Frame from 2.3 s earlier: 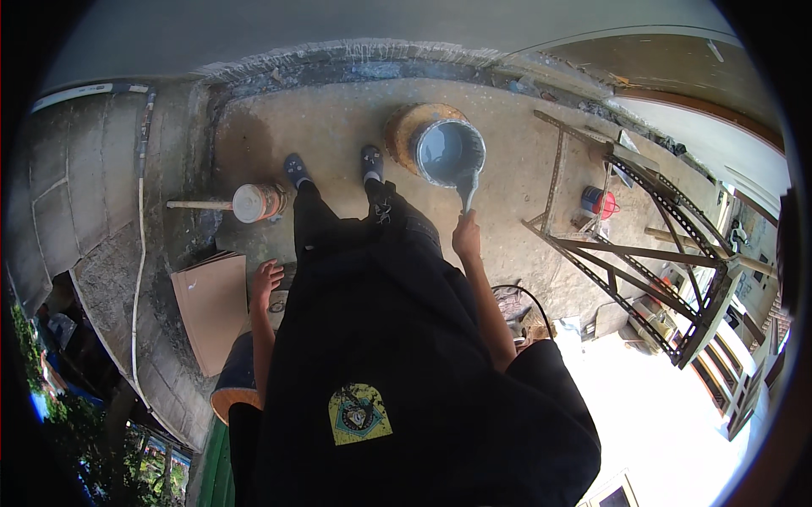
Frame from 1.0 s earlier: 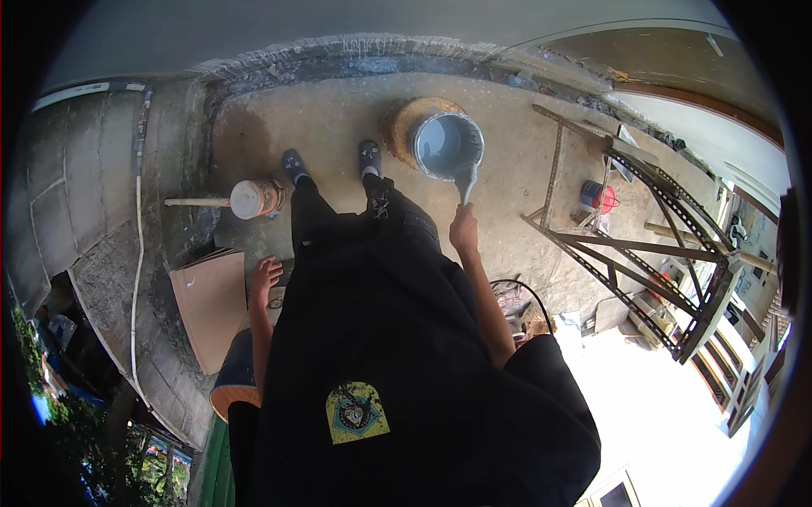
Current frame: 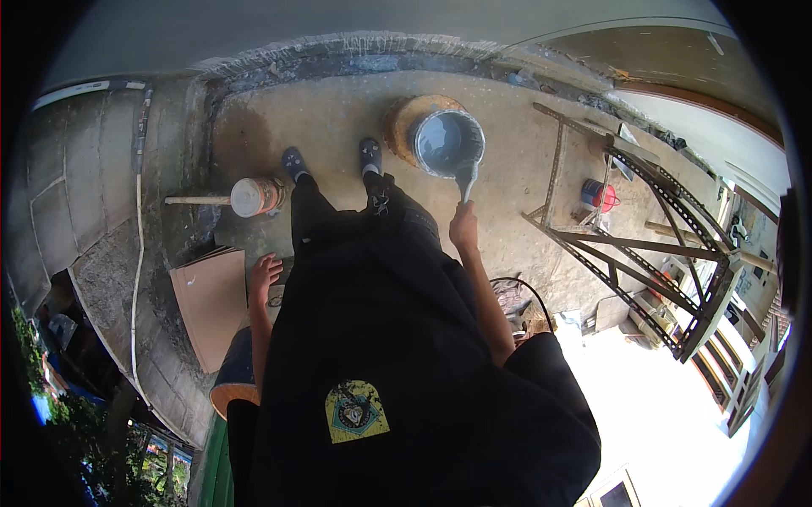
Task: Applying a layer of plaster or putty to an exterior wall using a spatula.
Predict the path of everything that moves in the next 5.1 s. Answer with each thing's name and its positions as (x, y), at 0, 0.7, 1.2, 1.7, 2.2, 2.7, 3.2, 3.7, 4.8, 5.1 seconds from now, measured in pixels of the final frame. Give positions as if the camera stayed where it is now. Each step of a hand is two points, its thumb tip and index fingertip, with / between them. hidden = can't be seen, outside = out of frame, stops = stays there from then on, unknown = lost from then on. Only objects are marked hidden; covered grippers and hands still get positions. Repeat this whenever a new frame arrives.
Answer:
wide gray paintbrush: (466, 179) (464, 185) (465, 165) outside hidden hidden hidden hidden hidden hidden
left hand: (268, 255)/(274, 254) (248, 233)/(255, 232) (234, 214)/(241, 213) (214, 195)/(219, 196) (203, 177)/(210, 175) (210, 180)/(218, 178) (217, 189)/(224, 188) (223, 200)/(231, 198) (222, 187)/(230, 186) (219, 165)/(227, 162)
right hand: (460, 206)/(462, 206) (453, 211)/(456, 211) (452, 193)/(456, 196) (418, 36)/(431, 38) unknown

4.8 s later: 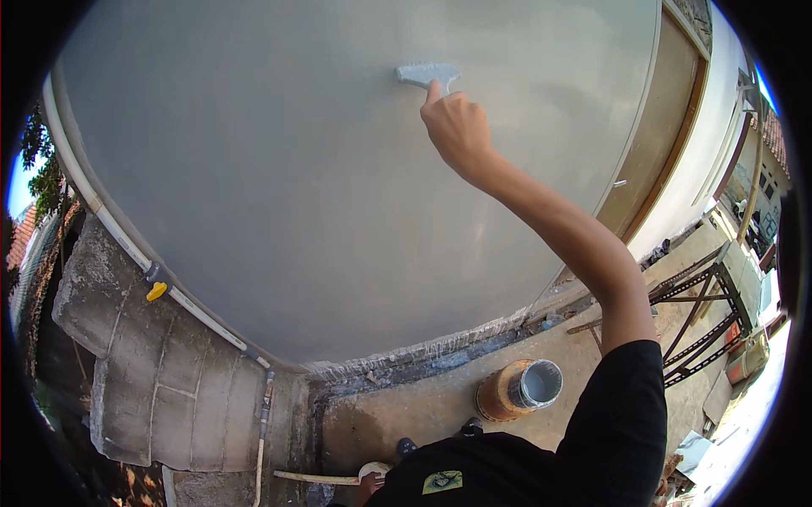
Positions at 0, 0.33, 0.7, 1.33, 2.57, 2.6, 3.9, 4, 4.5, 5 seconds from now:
wide gray paintbrush: (430, 77) (427, 83) (423, 89) (395, 44) hidden hidden (498, 158) (506, 159) (448, 48) (407, 169)
left hand: (374, 459)/(378, 460) (373, 441)/(375, 441) (384, 456)/(386, 456) (384, 462)/(389, 463) (373, 462)/(377, 463) (375, 461)/(378, 461) (378, 473)/(383, 474) (378, 467)/(379, 465) (390, 467)/(389, 462) (375, 478)/(382, 476)
right hand: (450, 109)/(444, 93) outside (446, 115)/(442, 109) (436, 67)/(426, 65) outside outside (510, 192)/(513, 167) (518, 171)/(535, 169) (454, 44)/(449, 58) (414, 190)/(412, 208)

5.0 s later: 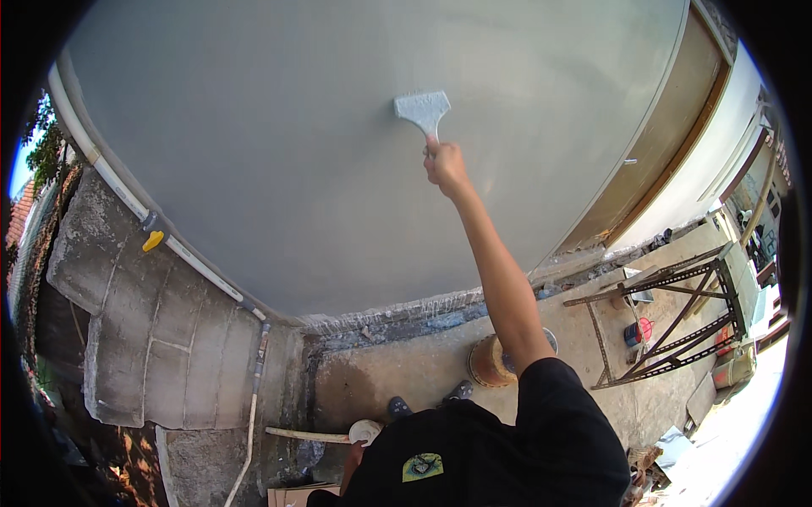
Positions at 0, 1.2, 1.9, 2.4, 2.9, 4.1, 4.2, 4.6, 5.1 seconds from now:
wide gray paintbrush: (424, 114) (411, 137) (454, 154) (473, 178) (502, 141) (467, 140) (436, 115) (424, 238) (430, 160)
left hand: (365, 436)/(372, 434) (344, 434)/(347, 436) (368, 443)/(372, 442) (368, 438)/(376, 437) (377, 450)/(379, 447) (385, 445)/(389, 446) (389, 446)/(391, 446) (346, 428)/(351, 430) (325, 390)/(327, 393)
right hand: (430, 136)/(426, 153) (420, 156)/(420, 178) (460, 170)/(461, 192) (476, 190)/(474, 208) (508, 156)/(499, 179) (474, 160)/(468, 181) (445, 139)/(441, 160) (424, 244)/(423, 259) (440, 174)/(436, 196)

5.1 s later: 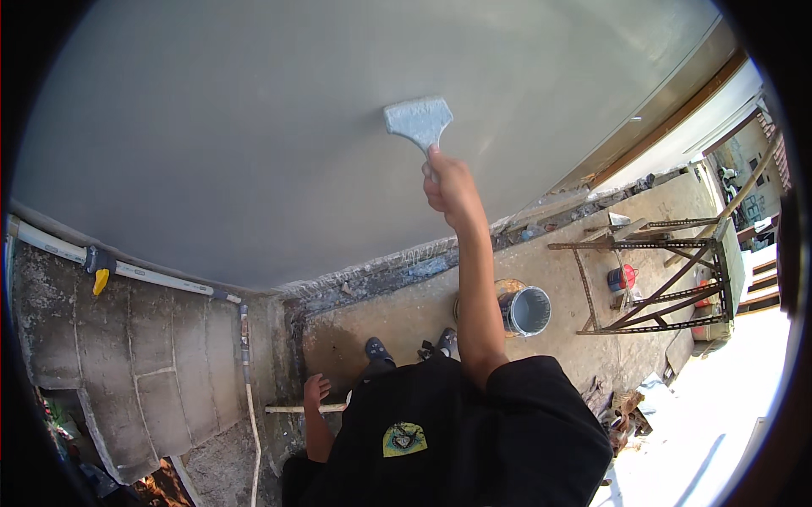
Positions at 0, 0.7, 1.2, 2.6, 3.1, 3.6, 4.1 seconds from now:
wide gray paintbrush: (421, 125) (428, 176) (461, 155) (577, 69) (523, 161) (517, 117) (558, 269)
left hand: (318, 374)/(320, 374) (356, 407)/(361, 404) (353, 397)/(355, 397) (378, 408)/(379, 399) (365, 383)/(364, 381) (373, 401)/(377, 395) (348, 389)/(352, 389)
right hand: (436, 144)/(431, 174) (433, 186)/(434, 207) (464, 170)/(465, 192) (580, 97)/(575, 122) (528, 170)/(530, 187) (523, 134)/(521, 158) (557, 280)/(551, 291)

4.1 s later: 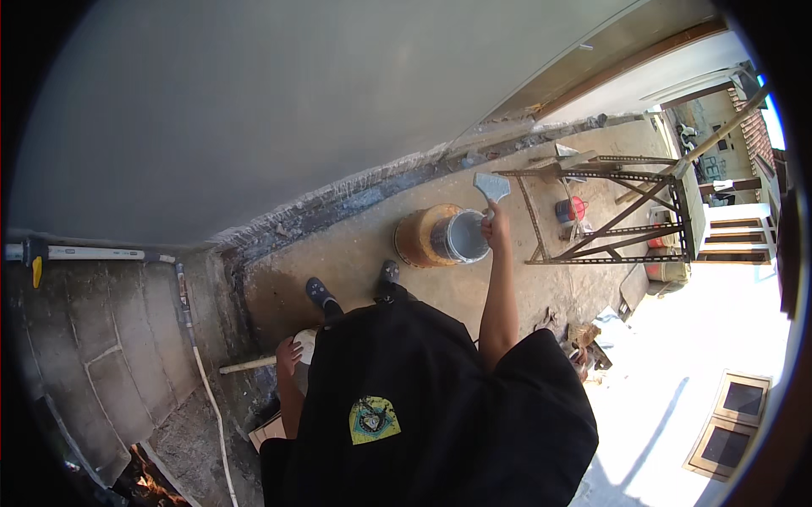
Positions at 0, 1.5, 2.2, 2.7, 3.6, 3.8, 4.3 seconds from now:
wide gray paintbrush: (492, 189) (455, 235) (487, 250) (489, 259) stops
left hand: (287, 338)/(292, 337) (381, 415)/(378, 415) (357, 373)/(359, 370) stops
right hand: (492, 201)/(487, 213) (456, 236)/(458, 242) (495, 269)/(498, 268) (496, 278)/(499, 278) stops

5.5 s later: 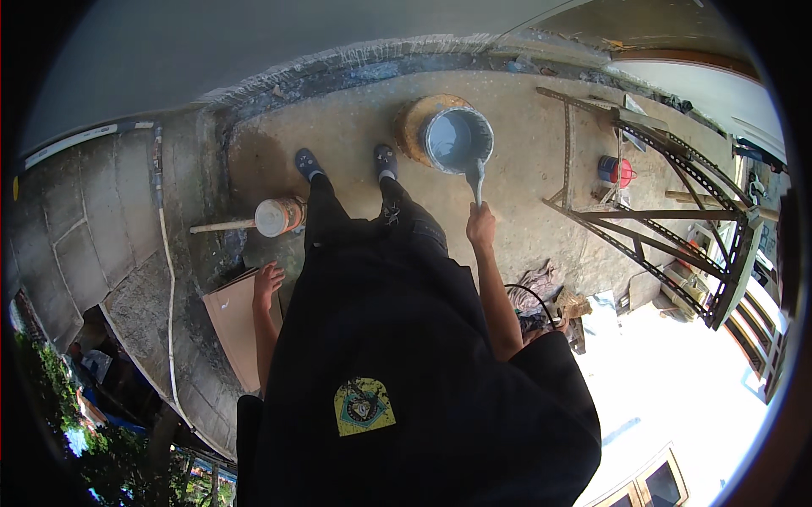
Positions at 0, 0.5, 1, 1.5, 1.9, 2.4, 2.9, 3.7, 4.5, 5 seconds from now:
wide gray paintbrush: (477, 179) (477, 176) (477, 178) (479, 180) (479, 179) (479, 178) (481, 179) (481, 175) (486, 172) (376, 27)
left hand: (270, 263)/(276, 262) (278, 265)/(284, 262) (283, 264)/(289, 261) (286, 269)/(290, 265) (287, 263)/(292, 260) (289, 267)/(295, 263) (287, 266)/(293, 263) (290, 270)/(297, 266) (290, 253)/(294, 249) (267, 214)/(271, 209)
right hand: (473, 203)/(477, 210) (473, 201)/(478, 209) (470, 204)/(476, 216) (468, 210)/(474, 217) (470, 208)/(476, 215) (472, 210)/(477, 217) (468, 209)/(474, 217) (466, 204)/(473, 212) (468, 194)/(471, 203) (381, 57)/(388, 54)

